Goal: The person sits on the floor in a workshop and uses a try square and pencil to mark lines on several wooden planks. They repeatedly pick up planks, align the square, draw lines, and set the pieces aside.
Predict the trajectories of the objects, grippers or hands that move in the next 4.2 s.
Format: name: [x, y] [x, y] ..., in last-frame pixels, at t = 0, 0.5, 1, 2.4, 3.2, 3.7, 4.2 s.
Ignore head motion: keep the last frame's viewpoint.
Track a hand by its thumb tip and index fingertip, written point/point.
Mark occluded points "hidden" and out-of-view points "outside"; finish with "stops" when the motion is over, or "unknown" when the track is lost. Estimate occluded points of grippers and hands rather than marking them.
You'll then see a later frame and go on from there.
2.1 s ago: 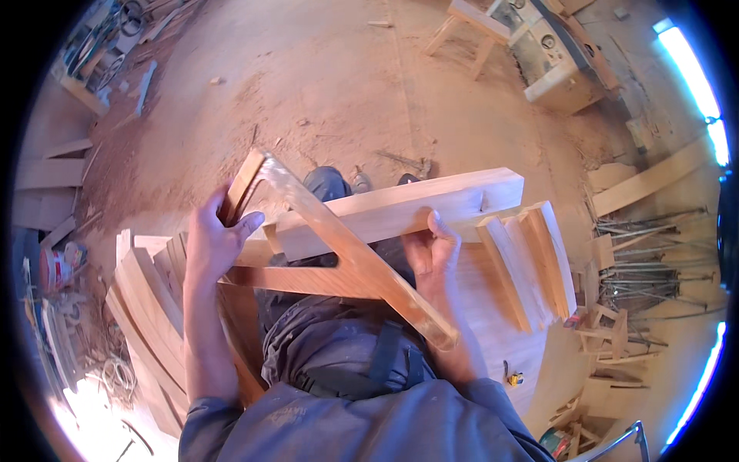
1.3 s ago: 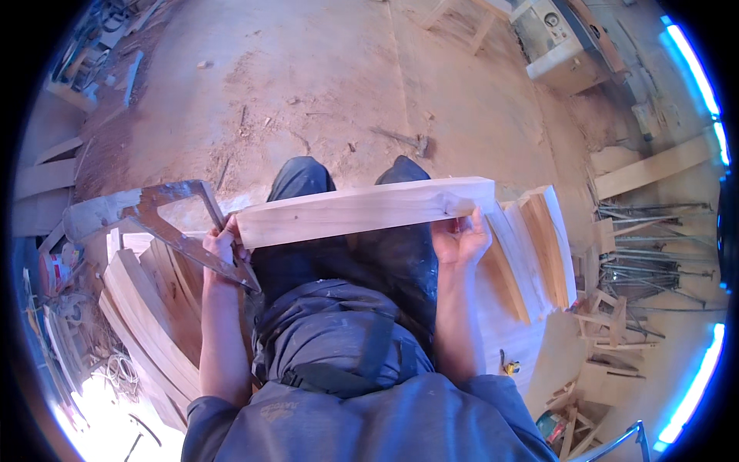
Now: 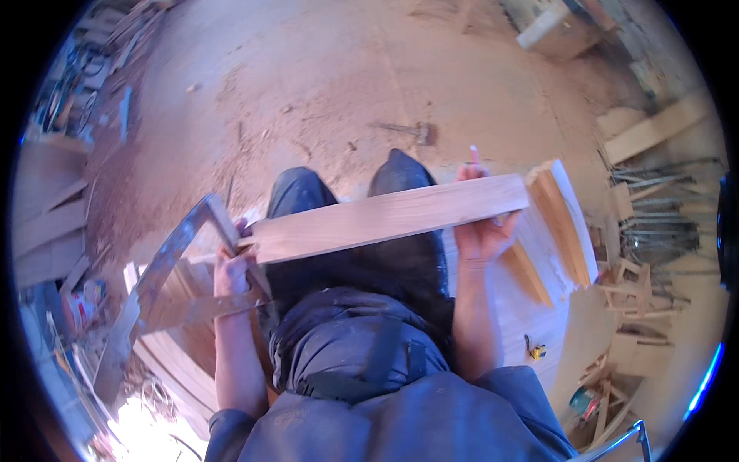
triangular wooden try square: [185, 283] [228, 254] [316, 242] [288, 217] [293, 203] [296, 208] [288, 191]
red pencil: [475, 156] hidden hidden [561, 241] [598, 237] [587, 232] [589, 306]
curved wooden plank with a dark knot: [387, 217] [423, 197] [484, 202] [535, 243] stops
curved pale wooden plank: [565, 222] [565, 222] [565, 222] [565, 222] [565, 220] [559, 227] [541, 240]
left hand: [254, 247]/[243, 221] [282, 240]/[273, 202] [372, 248]/[363, 207] [364, 206]/[346, 182] [357, 203]/[338, 182] [356, 203]/[341, 193] [353, 195]/[334, 176]
right hand: [523, 208]/[491, 172] [470, 214]/[450, 187] [499, 205]/[499, 192] [541, 268]/[553, 249] [569, 250]/[588, 239] [565, 253]/[579, 240] [569, 312]/[582, 302]

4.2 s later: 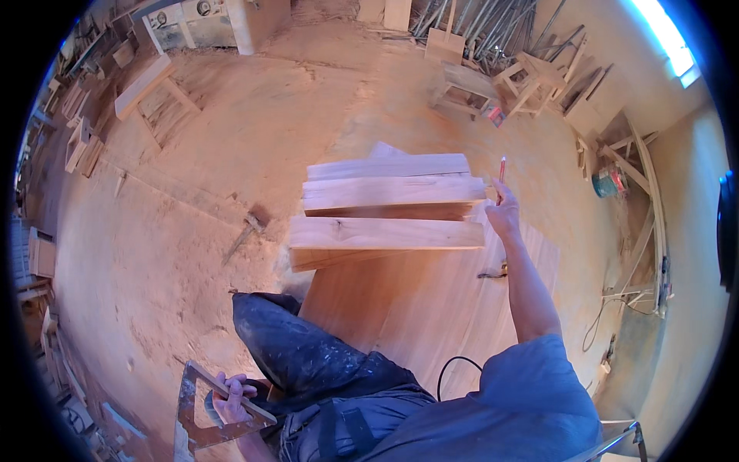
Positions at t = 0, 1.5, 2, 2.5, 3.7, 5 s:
triangular wooden try square: [210, 418] [213, 445] [219, 431] [205, 420] [223, 443] [216, 441]
red pencil: [501, 176] [415, 172] [419, 227] [444, 228] [372, 176] [375, 257]
curved wooden plank with a dark knot: [387, 233] [387, 233] [387, 233] [387, 233] [361, 223] [379, 296]
curved pale wooden plank: [394, 192] [387, 195] [387, 195] [387, 195] [371, 192] [390, 272]
left hand: [232, 381]/[219, 372] [234, 391]/[224, 381] [237, 392]/[231, 382] [227, 393]/[230, 384] [236, 406]/[233, 397] [234, 407]/[236, 397]
right hand: [489, 206]/[491, 181] [422, 214]/[414, 178] [420, 229]/[418, 220] [441, 231]/[438, 227] [382, 240]/[373, 182] [387, 306]/[372, 268]

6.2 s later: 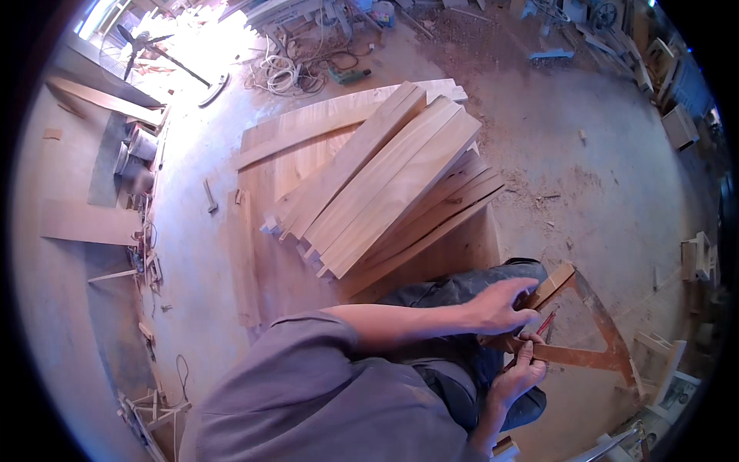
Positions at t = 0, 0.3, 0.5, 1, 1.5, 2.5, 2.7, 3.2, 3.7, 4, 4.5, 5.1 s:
triangular wooden try square: [577, 335] [566, 327] [566, 318] [563, 324] [564, 328] [569, 320] [566, 322] stops
wide wooden plank with tenon: [404, 194] [404, 194] [409, 180] [421, 198] [414, 202] stops
long wooden plank with tenon: [349, 159] [349, 159] [349, 159] [349, 159] [365, 151] [353, 159] [349, 161] [347, 161] [353, 158] [349, 169] [345, 159] [345, 159]
left hand: [531, 312]/[533, 283] [432, 215]/[428, 184] [425, 204]/[421, 172] [427, 194]/[417, 161] [359, 170]/[349, 164] [350, 175]/[337, 148] [332, 180]/[323, 164] [357, 223]/[347, 201] [334, 185]/[328, 161] [321, 183]/[327, 173] [283, 177]/[288, 173] [346, 194]/[338, 177]

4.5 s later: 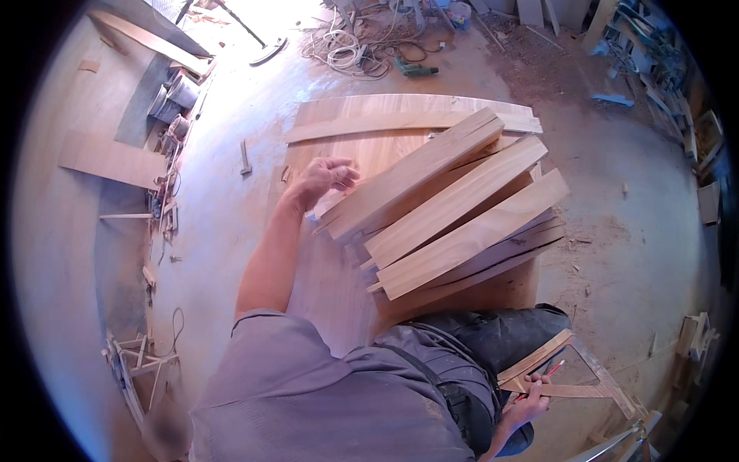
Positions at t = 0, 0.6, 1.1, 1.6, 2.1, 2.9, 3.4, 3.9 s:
triangular wooden try square: [572, 375] [574, 379] [565, 385] [559, 388] [568, 386] [564, 386] [554, 391] [550, 392]
red pencil: [550, 374] [549, 375] [542, 378] [542, 381] [547, 378] [544, 380] [536, 384] [532, 383]
wide wooden plank with tenon: [476, 233] [476, 233] [476, 233] [476, 233] [476, 233] [488, 227] [494, 231] [483, 223]
pale wooden plank with tenon: [456, 201] [456, 201] [474, 182] [466, 189] [476, 190] [469, 196] stops
left hand: [347, 168]/[350, 163] [418, 209]/[413, 187] [435, 217]/[428, 190] [429, 210]/[422, 177] [421, 228]/[422, 197] [423, 282]/[435, 246] [436, 288]/[426, 233] [407, 266]/[418, 235]
right hand: [541, 382]/[541, 375] [537, 384]/[539, 378] [531, 387]/[532, 381] [531, 389]/[532, 384] [535, 387]/[536, 381] [533, 388]/[535, 382] [529, 390]/[531, 384] [523, 389]/[526, 384]

